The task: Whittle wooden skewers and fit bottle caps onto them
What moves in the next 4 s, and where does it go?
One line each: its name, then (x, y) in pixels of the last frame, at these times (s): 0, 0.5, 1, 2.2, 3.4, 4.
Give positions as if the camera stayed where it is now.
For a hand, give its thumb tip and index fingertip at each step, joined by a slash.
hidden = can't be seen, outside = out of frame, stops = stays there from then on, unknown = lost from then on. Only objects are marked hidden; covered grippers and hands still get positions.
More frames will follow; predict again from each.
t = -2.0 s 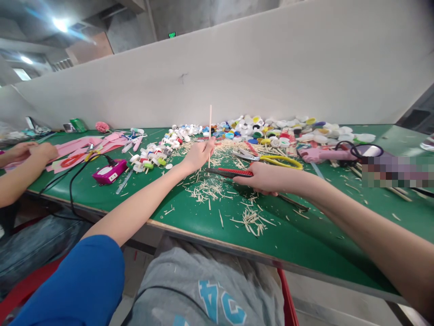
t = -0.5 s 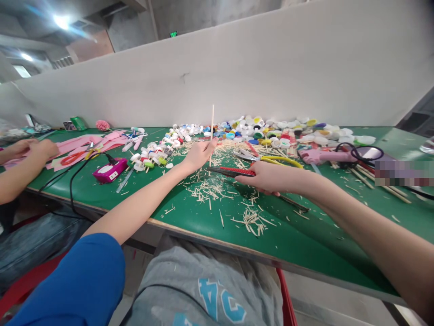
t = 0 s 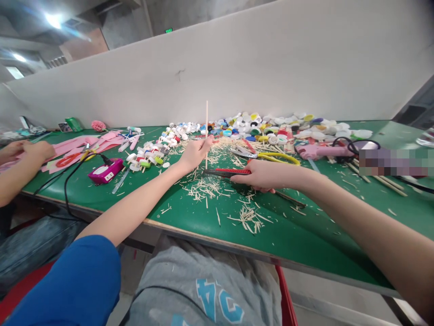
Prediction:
right hand: (228, 178)/(255, 187) (227, 175)/(250, 183) (230, 179)/(256, 186) (228, 173)/(238, 174) (227, 168)/(241, 174) (224, 169)/(240, 179)

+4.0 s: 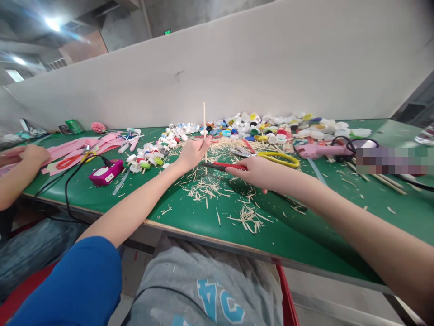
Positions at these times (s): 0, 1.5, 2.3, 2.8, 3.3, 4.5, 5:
right hand: (224, 169)/(240, 179) (231, 169)/(250, 179) (228, 171)/(250, 182) (232, 170)/(257, 179) (234, 168)/(263, 179) (232, 170)/(250, 180) (233, 175)/(257, 185)

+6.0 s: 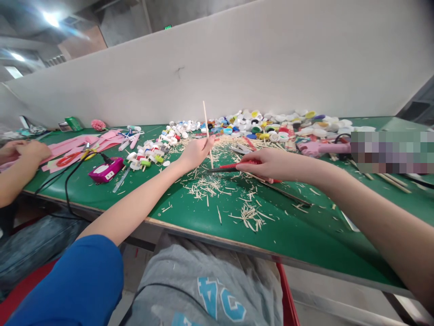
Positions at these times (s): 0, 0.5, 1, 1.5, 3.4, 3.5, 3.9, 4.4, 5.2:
right hand: (234, 167)/(245, 174) (235, 155)/(237, 162) (235, 160)/(242, 170) (236, 154)/(245, 167) (248, 163)/(253, 169) (245, 156)/(253, 166) (249, 164)/(253, 168) stops

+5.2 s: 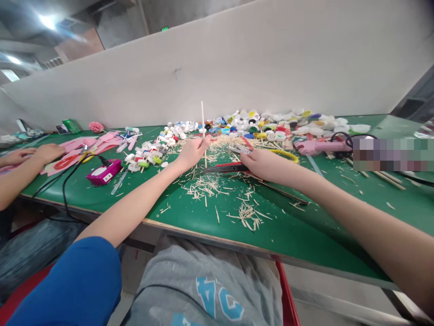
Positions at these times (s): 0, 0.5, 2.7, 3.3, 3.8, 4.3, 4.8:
right hand: (246, 161)/(248, 166) (244, 157)/(247, 164) (245, 155)/(242, 154) (247, 157)/(239, 151) (244, 161)/(233, 153) (252, 155)/(240, 148) (247, 158)/(239, 150)

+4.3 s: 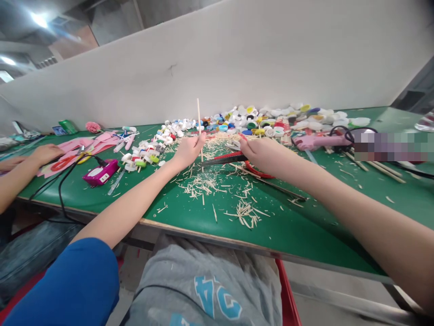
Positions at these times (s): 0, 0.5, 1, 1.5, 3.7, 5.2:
right hand: (250, 151)/(238, 144) (245, 154)/(237, 147) (245, 155)/(237, 148) (241, 159)/(237, 155) unknown

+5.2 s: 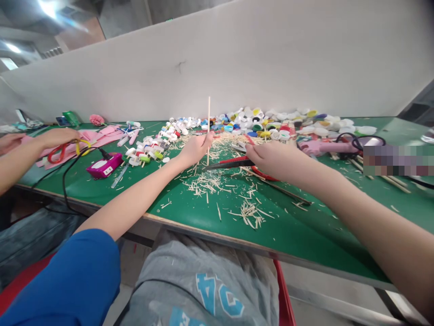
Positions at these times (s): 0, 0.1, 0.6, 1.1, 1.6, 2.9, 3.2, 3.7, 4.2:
right hand: (251, 153)/(248, 157) (249, 152)/(250, 157) (263, 154)/(255, 153) (251, 150)/(249, 150) (254, 162)/(250, 161) (248, 147)/(254, 160) (247, 149)/(249, 158) (241, 156)/(246, 163) (240, 159)/(239, 157)

